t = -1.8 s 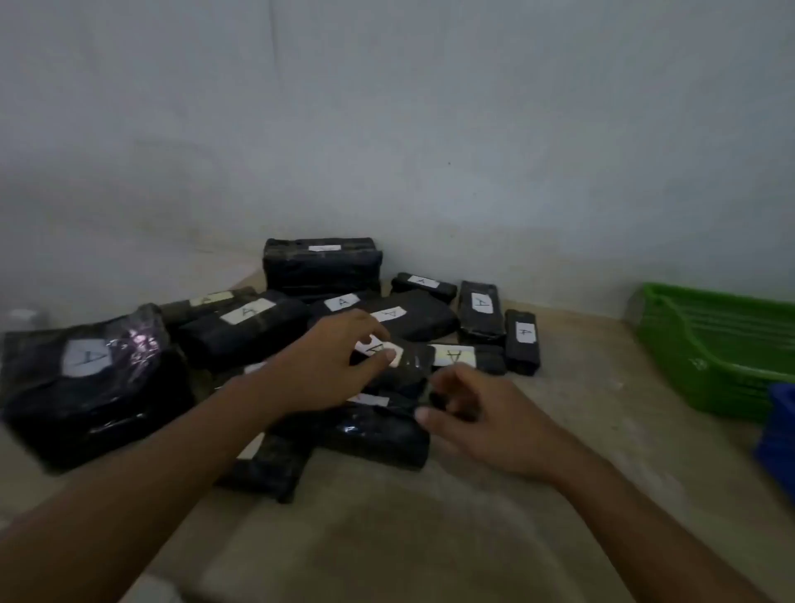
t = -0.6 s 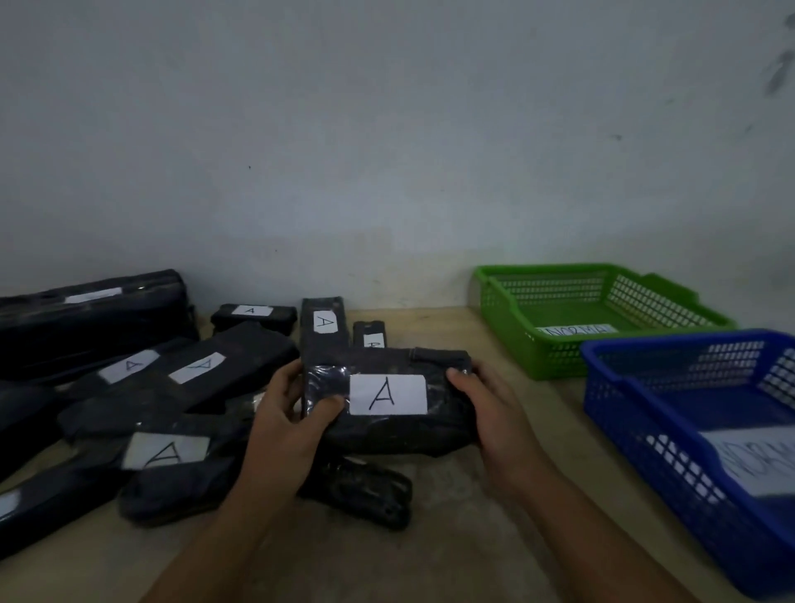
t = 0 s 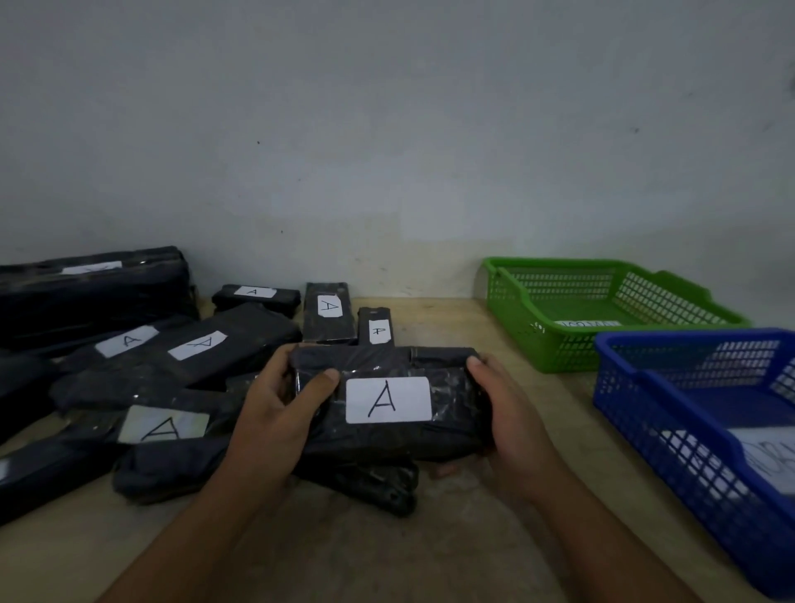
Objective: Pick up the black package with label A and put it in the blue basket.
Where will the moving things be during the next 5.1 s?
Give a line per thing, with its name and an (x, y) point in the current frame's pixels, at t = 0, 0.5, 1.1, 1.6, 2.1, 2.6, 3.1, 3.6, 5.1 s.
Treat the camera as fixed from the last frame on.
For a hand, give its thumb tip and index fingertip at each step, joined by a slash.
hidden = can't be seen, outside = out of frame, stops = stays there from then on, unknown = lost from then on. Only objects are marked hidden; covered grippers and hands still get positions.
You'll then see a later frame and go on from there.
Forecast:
wide flat black package labeled A: (389, 404) (419, 372) (404, 360) (399, 363) (380, 363) (389, 400) (422, 392) (398, 365) (406, 408)
left hand: (337, 374)/(339, 357) (355, 391)/(342, 341) (362, 389)/(331, 343) (349, 384)/(324, 324) (310, 350)/(307, 339) (314, 356)/(336, 363) (351, 394)/(345, 331) (339, 378)/(316, 318) (334, 364)/(350, 348)
right hand: (463, 361)/(442, 363) (490, 345)/(476, 348) (460, 393)/(460, 337) (462, 386)/(465, 326) (467, 357)/(451, 400) (454, 388)/(444, 373) (475, 367)/(463, 357) (460, 401)/(466, 328) (475, 368)/(445, 384)

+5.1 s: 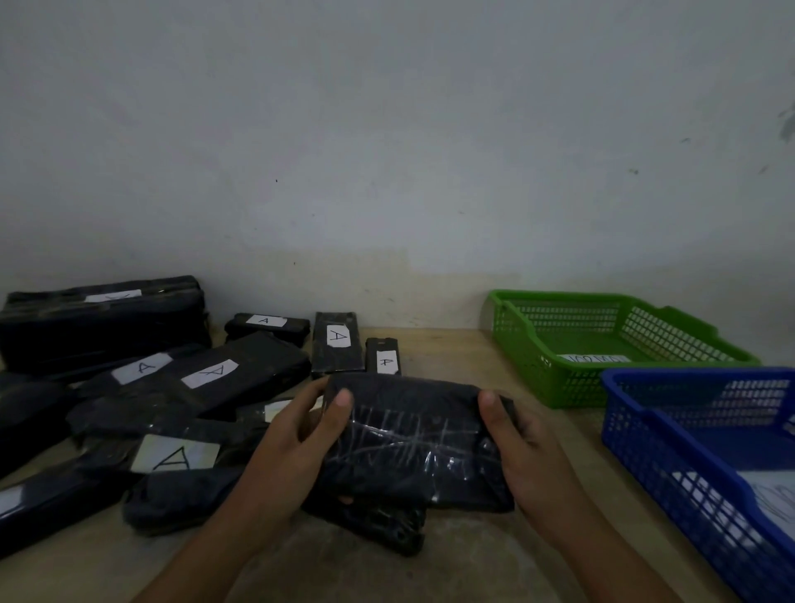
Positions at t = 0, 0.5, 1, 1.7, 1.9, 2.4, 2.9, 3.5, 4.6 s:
wide flat black package labeled A: (416, 441) (394, 393) (428, 382) (425, 420) (422, 426) (403, 394) (433, 401) (422, 406) (420, 391)
left hand: (347, 396)/(362, 379) (319, 378)/(315, 365) (402, 431)/(369, 350) (403, 438)/(412, 397) (392, 434)/(408, 402) (360, 417)/(373, 388) (362, 386)/(364, 359) (373, 405)/(365, 373) (341, 390)/(337, 356)
right hand: (483, 402)/(454, 417) (486, 391)/(438, 401) (454, 416)/(449, 375) (459, 432)/(434, 392) (453, 434)/(426, 407) (495, 379)/(483, 362) (489, 390)/(487, 383) (487, 393)/(478, 388) (521, 391)/(475, 361)

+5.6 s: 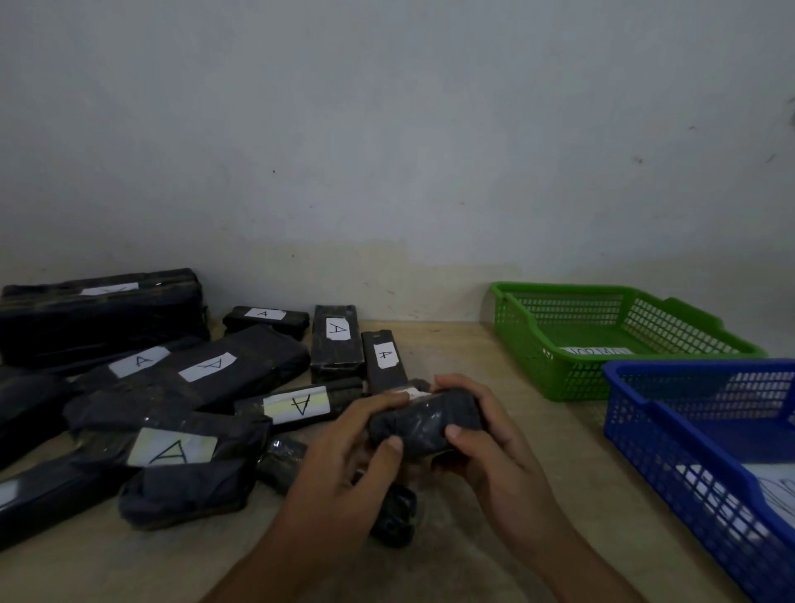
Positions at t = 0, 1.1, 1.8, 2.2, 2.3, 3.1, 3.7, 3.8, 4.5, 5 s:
wide flat black package labeled A: (425, 419) (405, 404) (423, 400) (408, 404) (413, 400) (666, 377) outside outside (743, 483) (722, 487)
left hand: (404, 441)/(422, 398) (339, 397)/(360, 386) (381, 415)/(362, 361) (386, 416)/(348, 370) (386, 415)/(351, 370) (624, 467)/(594, 421) (719, 436)/(682, 435) (719, 437)/(679, 434) (700, 452)/(666, 442) (684, 450)/(652, 443)
right hand: (446, 433)/(432, 393) (478, 395)/(476, 361) (458, 412)/(475, 373) (455, 412)/(467, 375) (464, 412)/(471, 373) (642, 408)/(669, 340) outside outside (741, 471)/(744, 478) (731, 477)/(725, 485)

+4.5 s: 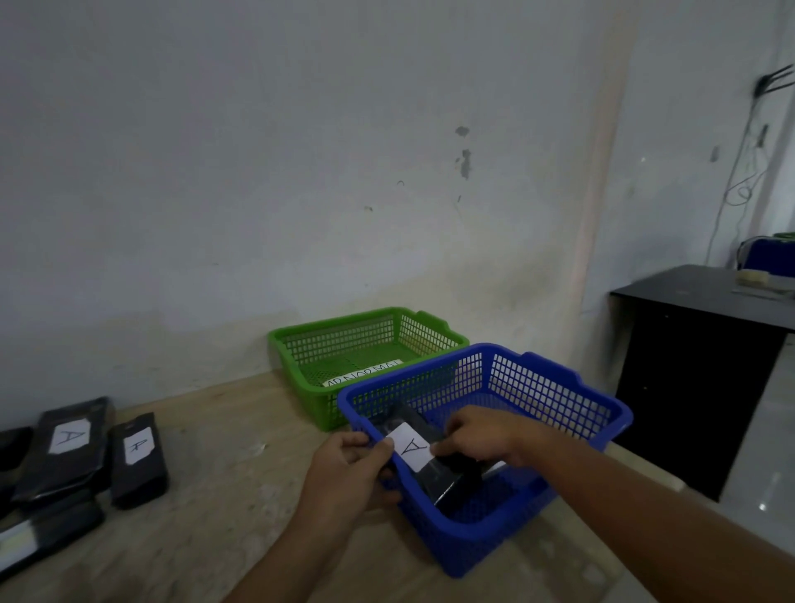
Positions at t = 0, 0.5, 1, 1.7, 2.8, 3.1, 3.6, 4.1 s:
wide flat black package labeled A: (426, 458) (417, 466) (408, 475) stops
narrow black package labeled A: outside outside outside outside (45, 582) (52, 577) (35, 580) (49, 576)
left hand: (389, 448)/(374, 446) (376, 452)/(362, 452) (256, 458)/(250, 459) outside (1, 593)/(13, 571) (18, 590)/(24, 558) outside/(25, 573) (10, 595)/(46, 564)
right hand: (428, 448)/(439, 449) (424, 455)/(432, 459) (309, 399)/(320, 391) outside (168, 527)/(143, 523) (178, 520)/(157, 520) (144, 531)/(140, 536) (167, 522)/(156, 533)

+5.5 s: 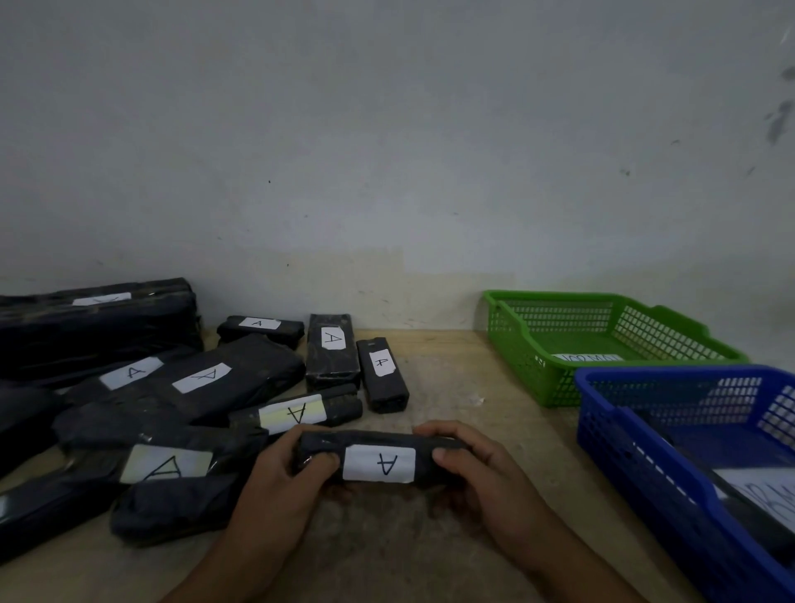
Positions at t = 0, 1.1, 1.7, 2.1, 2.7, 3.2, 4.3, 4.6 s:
narrow black package labeled A: (379, 459) (399, 447) (386, 442) (387, 454) (391, 443) (400, 430) (384, 465) (384, 452)
left hand: (335, 454)/(350, 445) (333, 455)/(350, 439) (336, 447)/(346, 429) (342, 466)/(349, 445) (343, 453)/(351, 435) (393, 481)/(382, 409) (376, 506)/(378, 466) (363, 473)/(365, 469)
right hand: (431, 460)/(412, 443) (461, 437)/(440, 431) (439, 461)/(439, 432) (436, 455)/(425, 442) (431, 451)/(429, 429) (425, 460)/(412, 417) (402, 503)/(379, 459) (407, 461)/(401, 424)

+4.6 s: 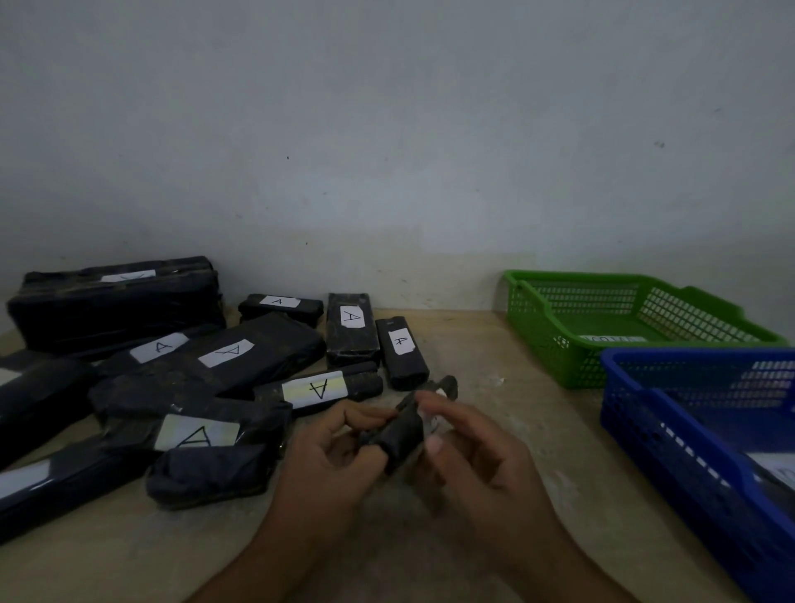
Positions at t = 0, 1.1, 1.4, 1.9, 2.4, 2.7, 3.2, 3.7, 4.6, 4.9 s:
narrow black package labeled A: (409, 426) (413, 438) (402, 442) (400, 438) (402, 434) (399, 423) (420, 422) (492, 423) outside (764, 450)
left hand: (387, 446)/(389, 442) (411, 462)/(403, 388) (399, 473)/(403, 396) (411, 483)/(403, 404) (418, 476)/(409, 406) (412, 460)/(410, 415) (357, 418)/(380, 417) (489, 474)/(475, 434) (756, 474)/(708, 434) (755, 491)/(703, 440)
right hand: (431, 435)/(425, 399) (405, 470)/(407, 409) (408, 482)/(394, 415) (418, 476)/(402, 420) (427, 470)/(406, 419) (410, 476)/(400, 429) (472, 407)/(477, 380) (483, 445)/(491, 410) (788, 440)/outside (758, 447)/(788, 472)

